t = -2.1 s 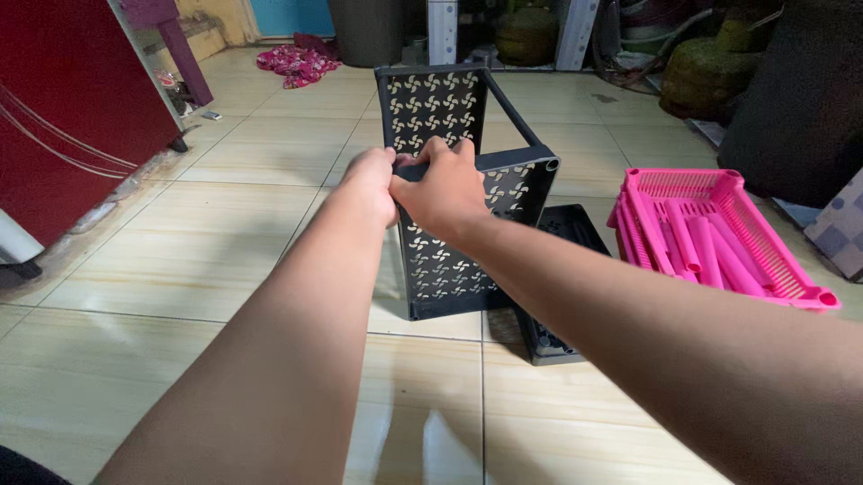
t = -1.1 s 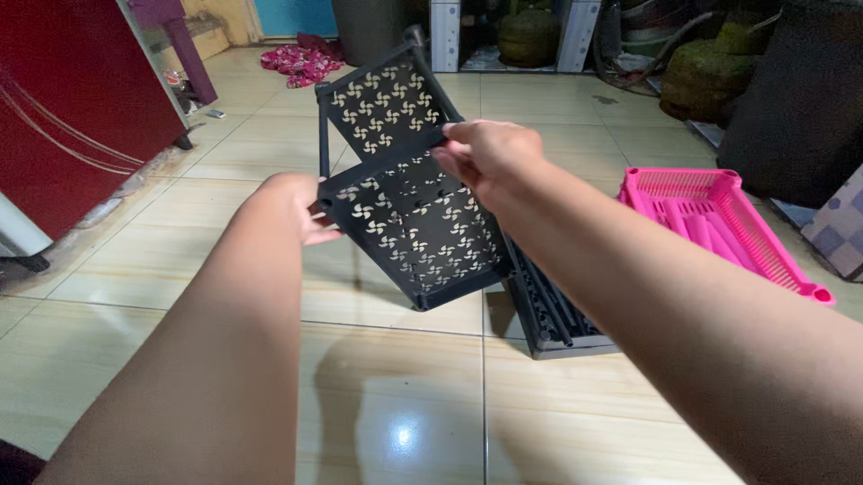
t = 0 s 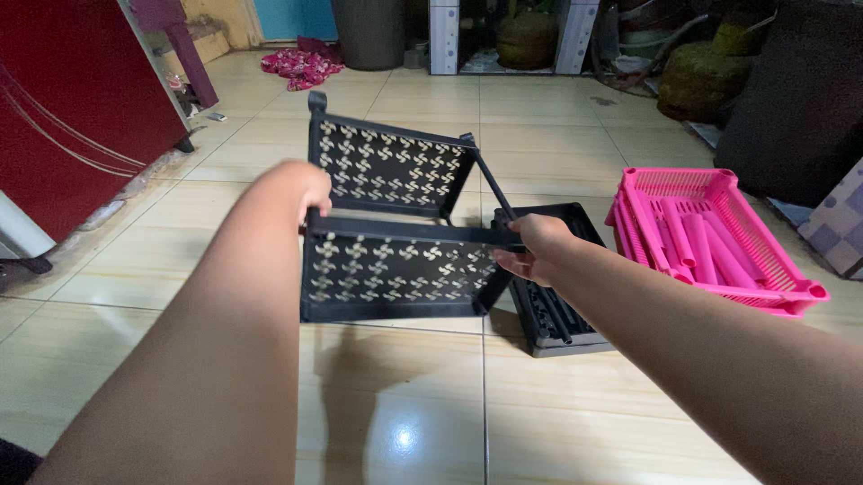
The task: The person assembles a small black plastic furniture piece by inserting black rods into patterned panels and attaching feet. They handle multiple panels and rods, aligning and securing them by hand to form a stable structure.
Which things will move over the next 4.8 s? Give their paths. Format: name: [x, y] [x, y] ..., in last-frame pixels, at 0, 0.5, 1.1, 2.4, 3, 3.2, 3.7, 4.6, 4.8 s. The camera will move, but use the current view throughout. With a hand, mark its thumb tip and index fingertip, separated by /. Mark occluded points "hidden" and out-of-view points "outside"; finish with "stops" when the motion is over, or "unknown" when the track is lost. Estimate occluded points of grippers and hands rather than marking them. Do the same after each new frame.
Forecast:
black patterned shelf with feet: [387, 168] [402, 190] [398, 196] [372, 166] [401, 141] [407, 149] [401, 146] stops
black patterned shelf panel: [402, 272] [424, 300] [410, 308] [456, 270] [443, 263] [453, 265] [463, 279] stops
black plastic rod: hidden [479, 232] hidden hidden [485, 127] [487, 130] [506, 155] hidden hidden
left hand: [326, 189]/[319, 193] [338, 242]/[328, 247] [481, 240]/[477, 238] [464, 146]/[456, 149] [368, 157]/[358, 160] [369, 177]/[362, 180] [489, 141]/[497, 145] [511, 158]/[514, 165] [513, 163]/[513, 164]
right hand: [516, 226]/[508, 234] [539, 242]/[534, 254] [514, 257]/[501, 266] [569, 222]/[562, 241] [538, 164]/[518, 163] [541, 161]/[524, 168] [526, 171]/[505, 190] [519, 164]/[513, 180] [518, 161]/[512, 176]

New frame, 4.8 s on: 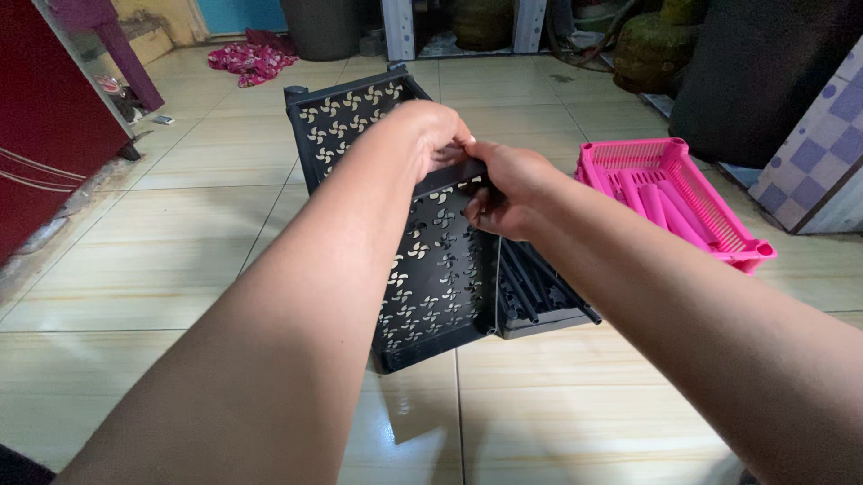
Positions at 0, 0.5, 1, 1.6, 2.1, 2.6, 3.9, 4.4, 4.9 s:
black patterned shelf with feet: [345, 131] [349, 132] [371, 140] [361, 149] [363, 136] [367, 141] [331, 152] [336, 163] [351, 179]
black patterned shelf panel: [431, 267] [433, 268] [424, 268] [418, 282] [399, 265] [413, 264] [419, 233] [444, 242] [553, 257]
black plastic rod: hidden hidden [442, 115] [435, 124] [432, 116] [443, 126] [420, 85] [398, 93] [420, 175]
left hand: [470, 141]/[470, 142] [468, 136]/[470, 138] [389, 98]/[363, 102] [306, 150]/[311, 154] [273, 157]/[297, 163] [374, 356]/[360, 340] [354, 330]/[363, 321] [317, 338]/[329, 332] [378, 285]/[379, 283]
right hand: [472, 137]/[467, 154] [477, 147]/[474, 162] [453, 156]/[456, 176] [491, 216]/[476, 219] [467, 226]/[472, 220] [480, 251]/[483, 266] [490, 213]/[496, 254] [513, 228]/[515, 266] [591, 213]/[589, 226]

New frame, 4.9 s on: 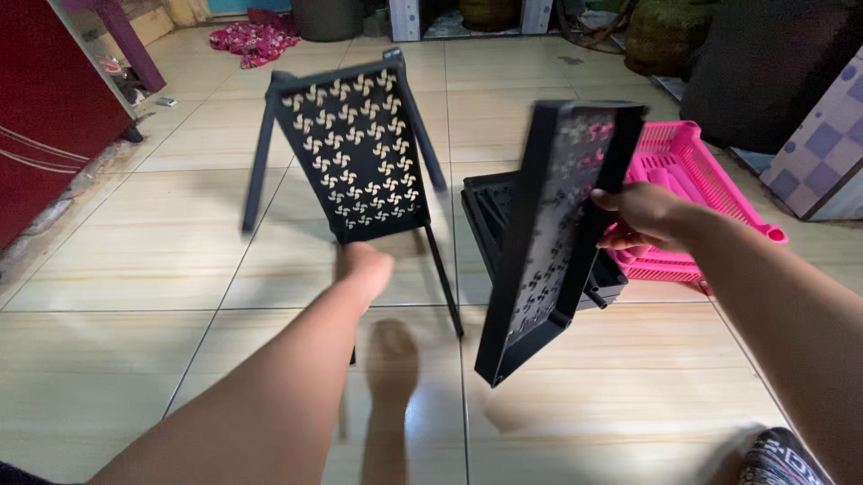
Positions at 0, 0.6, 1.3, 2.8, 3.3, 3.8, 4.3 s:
black patterned shelf panel: [556, 236] [535, 197] [438, 255] [508, 265] [531, 303] [537, 313] [537, 313]
black tray holding loose rods: [506, 222] [525, 233] [543, 242] [533, 149] [531, 206] [540, 231] [535, 237]
left hand: [382, 263]/[383, 261] [469, 258]/[481, 242] [387, 246]/[380, 250] [449, 264]/[447, 261] [487, 261]/[470, 268] [454, 241]/[459, 260] [465, 231]/[463, 239]
right hand: [596, 192]/[594, 206] [634, 160]/[620, 200] [602, 288]/[609, 296] [607, 207]/[595, 216] [599, 261]/[583, 265] [617, 280]/[600, 279] [599, 282]/[592, 281]

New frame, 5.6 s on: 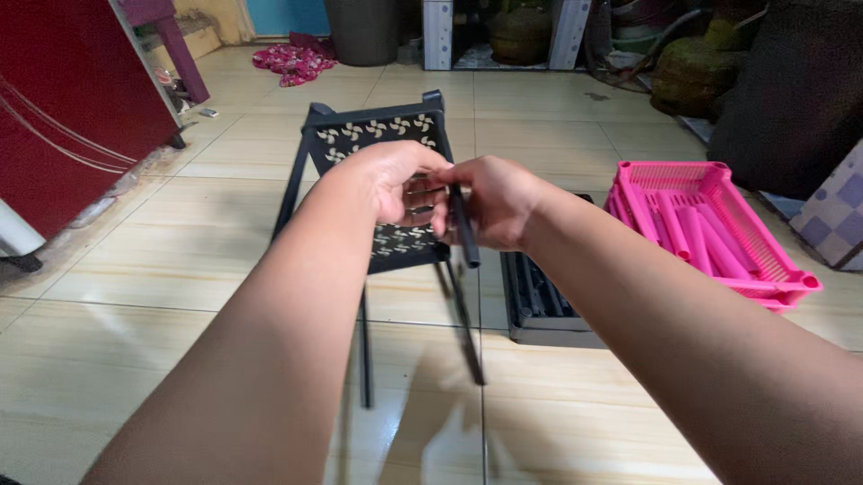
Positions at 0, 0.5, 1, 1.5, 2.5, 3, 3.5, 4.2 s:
black patterned shelf with feet: [384, 182] [375, 209] [389, 215] [391, 214] [392, 216] [391, 215] [396, 211] [398, 210]
black plastic rod: [460, 216] [484, 190] [493, 206] [494, 209] [479, 217] stops
black plastic rod: [464, 321] [474, 328] [480, 329] stops
left hand: [447, 169]/[441, 174] [412, 110]/[410, 92] [426, 131]/[428, 114] [430, 131]/[432, 115] stops
right hand: [451, 176]/[434, 187] [475, 158]/[435, 175] [472, 166]/[449, 182] [482, 171]/[449, 187] [465, 180]/[453, 196] [473, 190]/[441, 199] [460, 181]/[448, 201] [471, 181]/[455, 200]

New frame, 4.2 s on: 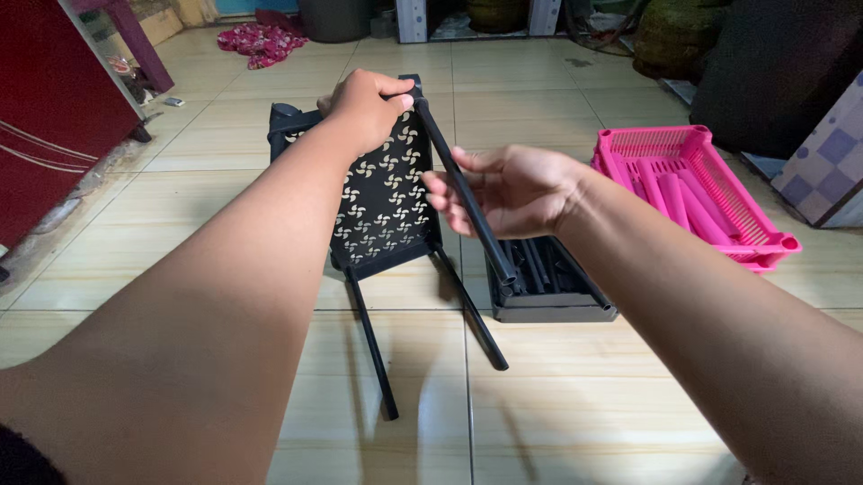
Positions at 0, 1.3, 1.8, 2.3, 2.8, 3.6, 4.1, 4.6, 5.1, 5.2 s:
black patterned shelf with feet: [379, 189] [379, 189] [381, 188] [381, 187] [382, 189] [373, 189] [321, 164] [365, 137] [404, 169] [408, 168]
black plastic rod: [465, 193] [466, 190] [466, 196] [468, 198] [467, 192] [549, 235] hidden hidden hidden hidden
black plastic rod: [471, 307] [470, 307] [471, 308] [472, 307] [472, 309] [468, 314] [494, 211] [447, 137] [420, 184] [418, 187]
left hand: [409, 101]/[411, 89] [409, 100]/[408, 88] [410, 102]/[410, 90] [412, 103]/[411, 90] [412, 103]/[412, 89] [392, 107]/[382, 72] [211, 98]/[210, 84] [204, 172]/[203, 174] [360, 68]/[344, 68] [364, 80]/[343, 64]
right hand: [451, 154]/[435, 175] [461, 154]/[438, 166] [453, 149]/[434, 177] [445, 152]/[447, 174] [444, 163]/[454, 177] [556, 219]/[573, 206] [492, 193]/[463, 211] [438, 112]/[419, 129] [406, 158]/[398, 172] [399, 159]/[378, 176]

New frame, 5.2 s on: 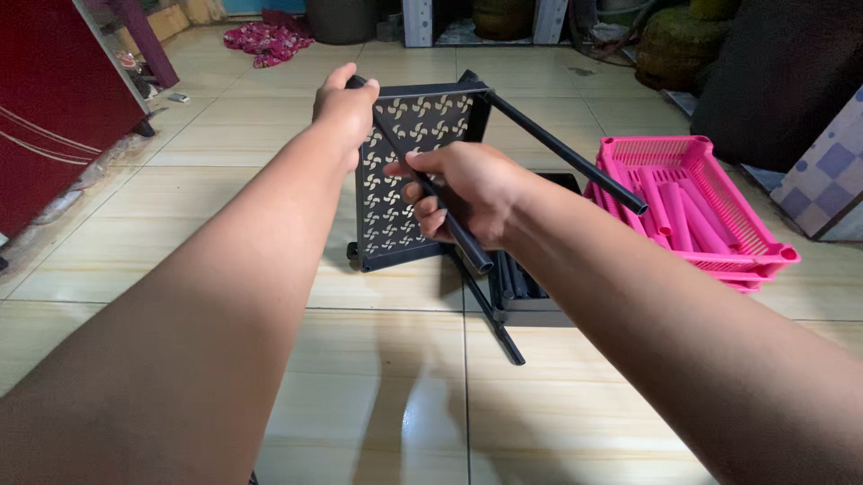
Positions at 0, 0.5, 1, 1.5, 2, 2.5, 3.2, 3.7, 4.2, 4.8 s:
black plastic rod: [427, 186] [422, 201] [416, 202] [419, 210] [414, 213] [418, 209] [422, 212] stops
left hand: [376, 80]/[355, 64] [366, 97]/[365, 104] [364, 96]/[363, 101] [368, 97]/[367, 102] stops
right hand: [410, 158]/[389, 174] [403, 173]/[383, 194] [423, 184]/[390, 196] [413, 197]/[406, 211] [414, 207]/[404, 221] [413, 198]/[392, 215] [423, 197]/[403, 211] [420, 197]/[408, 219] [406, 207]/[413, 220] [404, 200]/[414, 220]

